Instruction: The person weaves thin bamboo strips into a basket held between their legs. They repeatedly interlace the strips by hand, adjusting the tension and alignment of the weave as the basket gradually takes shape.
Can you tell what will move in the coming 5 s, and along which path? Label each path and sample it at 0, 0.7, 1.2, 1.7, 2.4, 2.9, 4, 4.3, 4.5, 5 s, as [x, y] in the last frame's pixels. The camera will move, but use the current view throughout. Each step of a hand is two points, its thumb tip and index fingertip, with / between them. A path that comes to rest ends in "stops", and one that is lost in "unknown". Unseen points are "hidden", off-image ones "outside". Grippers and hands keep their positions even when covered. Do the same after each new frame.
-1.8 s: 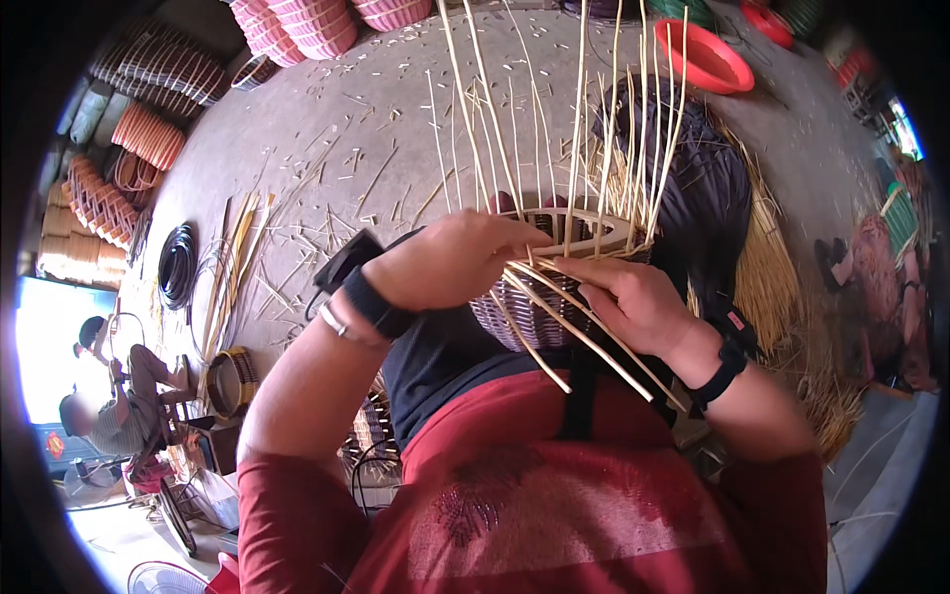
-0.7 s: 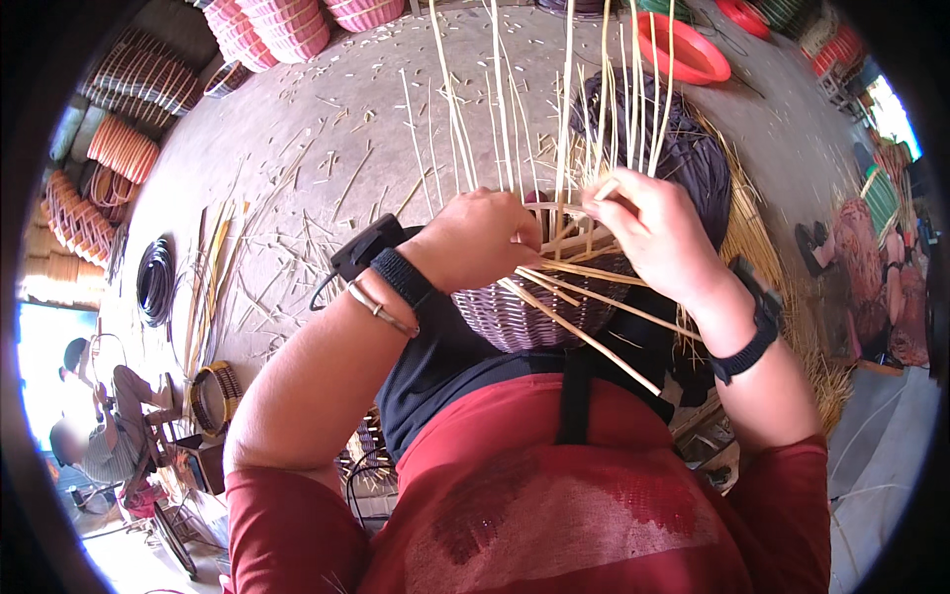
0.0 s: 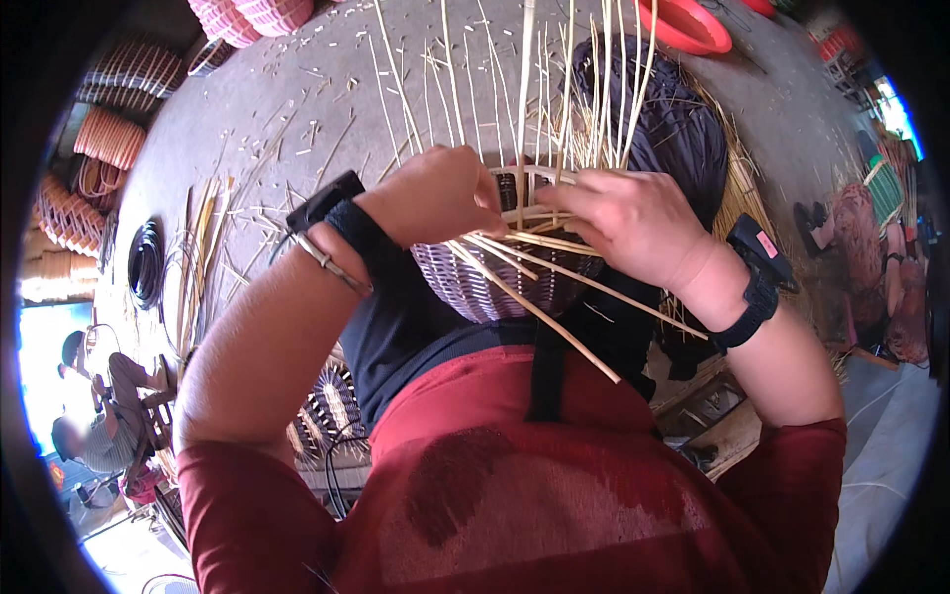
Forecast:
purple wicker basket with upright pale strips: [511, 244] [520, 248] [505, 242] [490, 233] [512, 233] [514, 248] [527, 234] stops
left hand: [495, 232]/[483, 217] [488, 260]/[526, 207] [526, 270]/[534, 225] [523, 273]/[526, 221] [508, 267]/[533, 227] [522, 219]/[522, 212] [534, 219]/[520, 211] [529, 224]/[508, 218] [530, 223]/[508, 220] [531, 217]/[507, 214]
right hand: [573, 213]/[544, 191] [568, 234]/[536, 216] [564, 142]/[551, 106] [478, 198]/[449, 139] [568, 265]/[556, 226] [579, 251]/[560, 223] [554, 139]/[571, 140] [539, 122]/[553, 102] [528, 127]/[534, 103] [545, 137]/[541, 58]

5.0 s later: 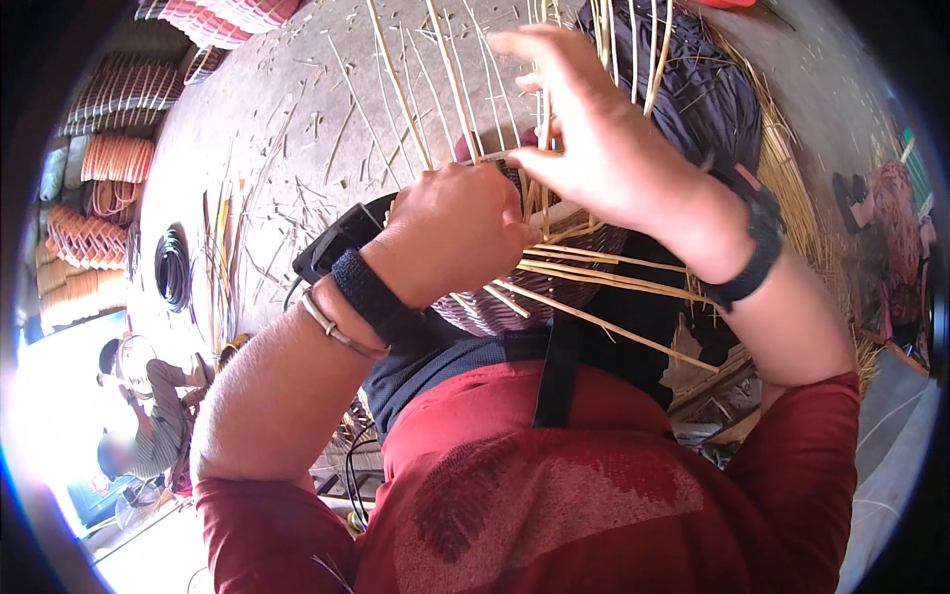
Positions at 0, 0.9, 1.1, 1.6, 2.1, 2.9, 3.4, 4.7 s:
purple wicker basket with upright pale strips: [522, 249] [513, 236] [514, 236] [525, 238] [507, 257] [448, 265] [471, 283] [446, 263]
left hand: [521, 234]/[495, 229] [526, 245]/[501, 239] [529, 245]/[507, 236] [538, 255]/[512, 230] [499, 227]/[482, 225] [438, 208]/[435, 204] [446, 287]/[461, 232] [470, 280]/[480, 238]
right hand: [527, 139]/[502, 44] [579, 157]/[564, 143] [612, 197]/[605, 191] [616, 244]/[577, 227] [566, 243]/[533, 230] [496, 259]/[464, 236] [527, 245]/[502, 223] [513, 259]/[477, 202]

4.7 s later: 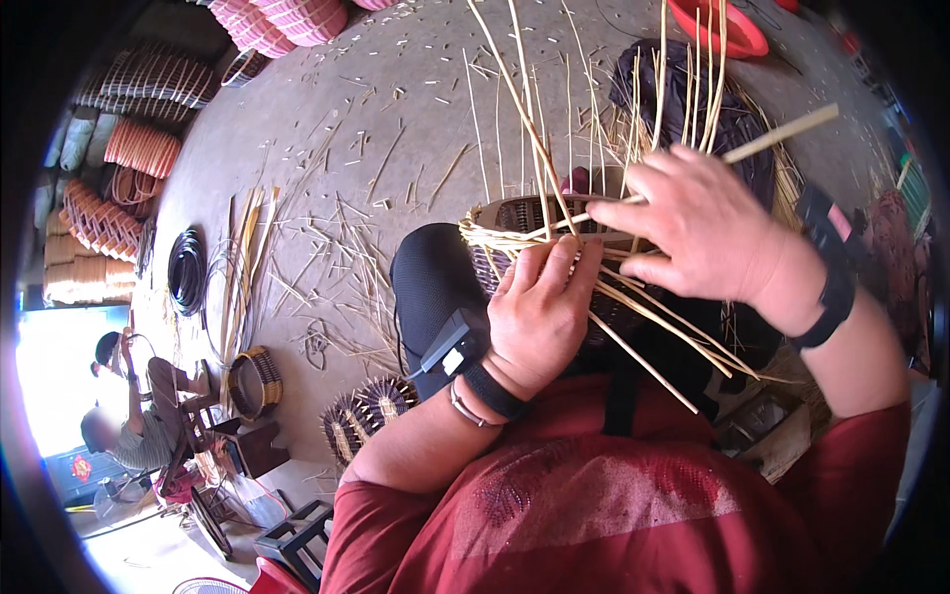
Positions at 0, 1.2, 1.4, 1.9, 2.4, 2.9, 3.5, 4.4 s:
purple wicker basket with upright pale strips: [558, 264] [588, 273] [579, 272] [579, 267] [584, 270] [591, 271] [592, 268] [585, 253]
left hand: [575, 282]/[595, 243] [586, 236]/[587, 233] [585, 234]/[585, 230] [599, 239]/[587, 228] [586, 235]/[574, 225] [592, 246]/[569, 231] [616, 288]/[635, 245] [632, 292]/[636, 247]
right hand: [626, 261]/[602, 209] [624, 283]/[613, 249] [652, 288]/[637, 249] [673, 215]/[658, 229] [601, 137]/[599, 98] [675, 260]/[651, 242] [667, 264]/[642, 249] [618, 204]/[573, 132]

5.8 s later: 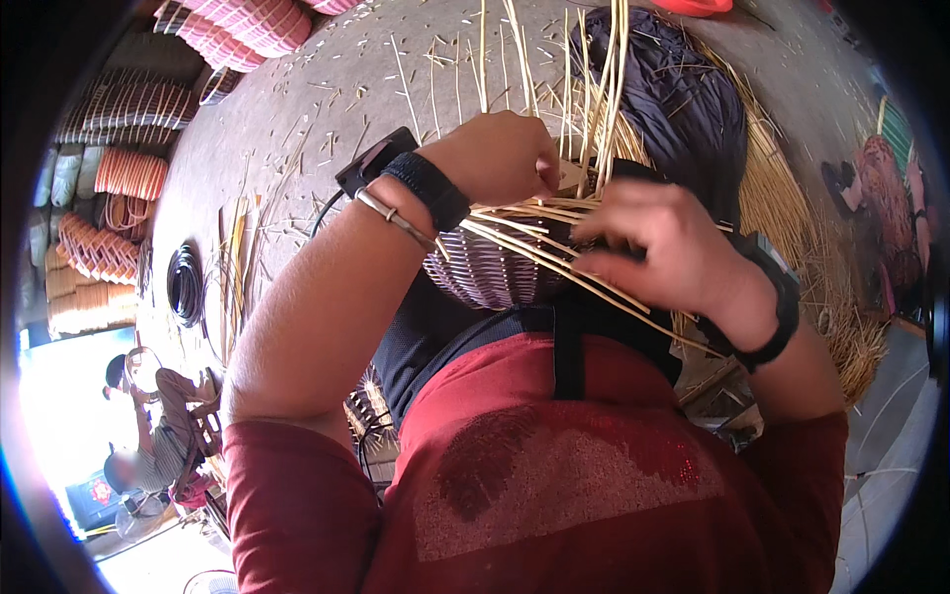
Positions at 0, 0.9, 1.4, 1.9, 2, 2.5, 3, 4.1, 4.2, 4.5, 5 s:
purple wicker basket with upright pale strips: [512, 232] [521, 218] [528, 213] [525, 226] [525, 218] [484, 234] [470, 240] [451, 237] stops
left hand: [540, 193]/[544, 186] [550, 196]/[537, 190] [559, 190]/[531, 192] [567, 200]/[545, 181] [581, 197]/[560, 171] [497, 218]/[470, 213] [443, 213]/[445, 206] [457, 245]/[461, 218] [457, 246]/[461, 218] [456, 247]/[457, 217] [464, 253]/[462, 221]
right hand: [581, 269]/[584, 237] [611, 159]/[617, 169] [580, 149]/[571, 107] [615, 216]/[592, 204] [614, 214]/[593, 204] [532, 230]/[518, 225] [468, 229]/[453, 222] [424, 117]/[430, 84] [406, 127]/[415, 102] [380, 222]/[355, 179] [451, 163]/[452, 169]

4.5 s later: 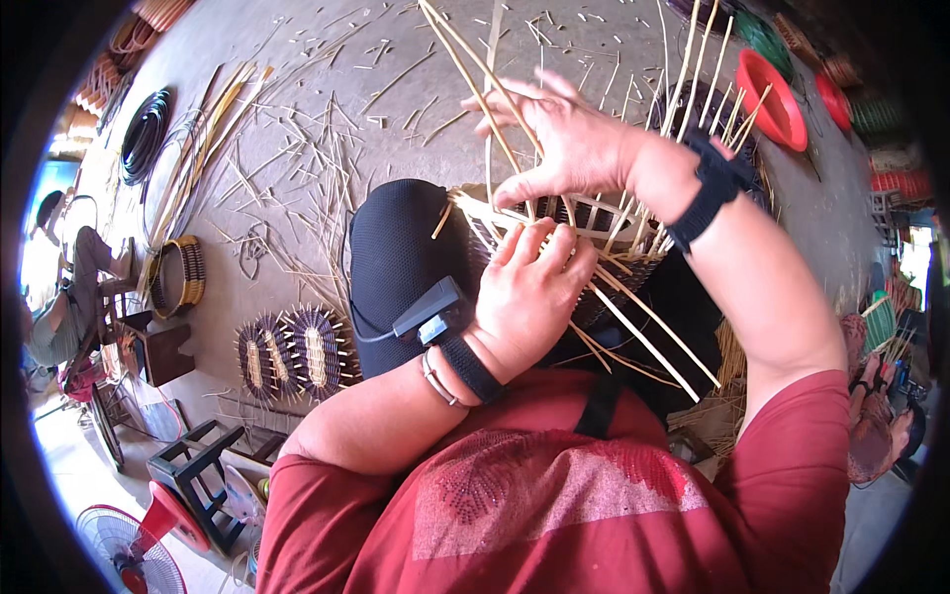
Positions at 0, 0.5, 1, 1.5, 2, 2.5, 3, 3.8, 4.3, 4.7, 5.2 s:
purple wicker basket with upright pale strips: [564, 249] [573, 256] [570, 258] [568, 262] [584, 279] [570, 272] [572, 275] [569, 275] [568, 267] [580, 277] [575, 269]
left hand: [565, 273]/[585, 246] [570, 284]/[591, 254] [564, 274]/[584, 249] [565, 279]/[585, 258] [572, 243]/[579, 243] [579, 241]/[581, 234] [591, 244]/[591, 234] [581, 252]/[567, 227] [570, 251]/[560, 222] [577, 243]/[563, 229] [541, 206]/[538, 196]
right hand: [503, 202]/[479, 125] [632, 201]/[622, 204] [561, 148]/[563, 149] [614, 285]/[601, 251] [611, 290]/[597, 262] [637, 372]/[619, 349] [651, 270]/[636, 254] [642, 218]/[661, 161] [620, 296]/[601, 264] [596, 285]/[584, 266] [582, 256]/[565, 232]

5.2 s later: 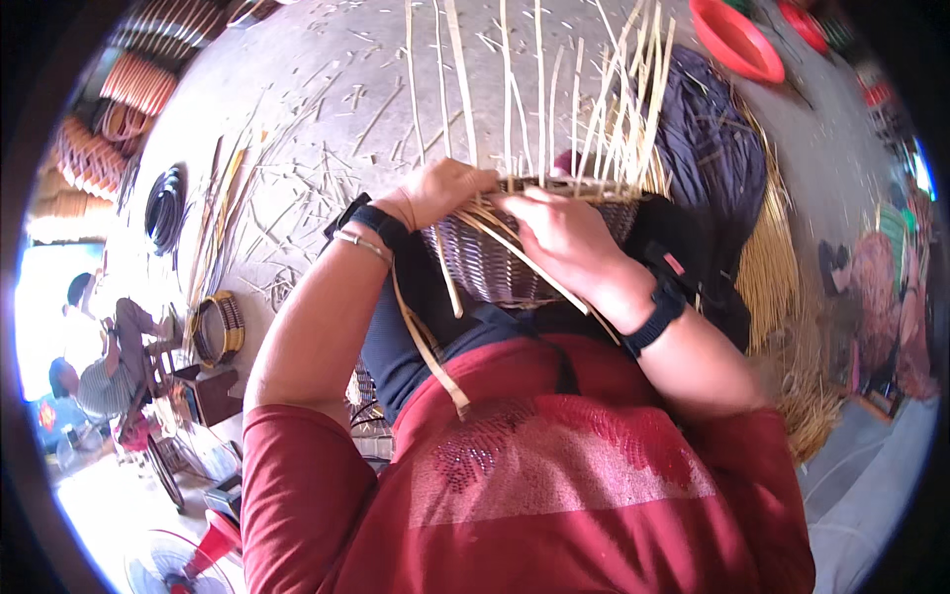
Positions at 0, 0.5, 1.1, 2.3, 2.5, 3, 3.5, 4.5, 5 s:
purple wicker basket with upright pale strips: [528, 241] [516, 238] [494, 227] [509, 240] [513, 242] [511, 243] [509, 244] [506, 242] [512, 234]
left hand: [485, 194]/[487, 186] [468, 252]/[495, 199] [492, 238]/[501, 205] [473, 244]/[480, 201] [438, 240]/[497, 201] [497, 203]/[497, 196] [499, 214]/[501, 199] [498, 213]/[490, 198] [492, 217]/[492, 202]
right hand: [523, 225]/[503, 209] [530, 226]/[505, 206] [393, 112]/[404, 122] [527, 243]/[519, 222] [532, 243]/[517, 220] [500, 295]/[465, 260] [581, 197]/[574, 215] [563, 192]/[546, 147] [569, 241]/[530, 221]

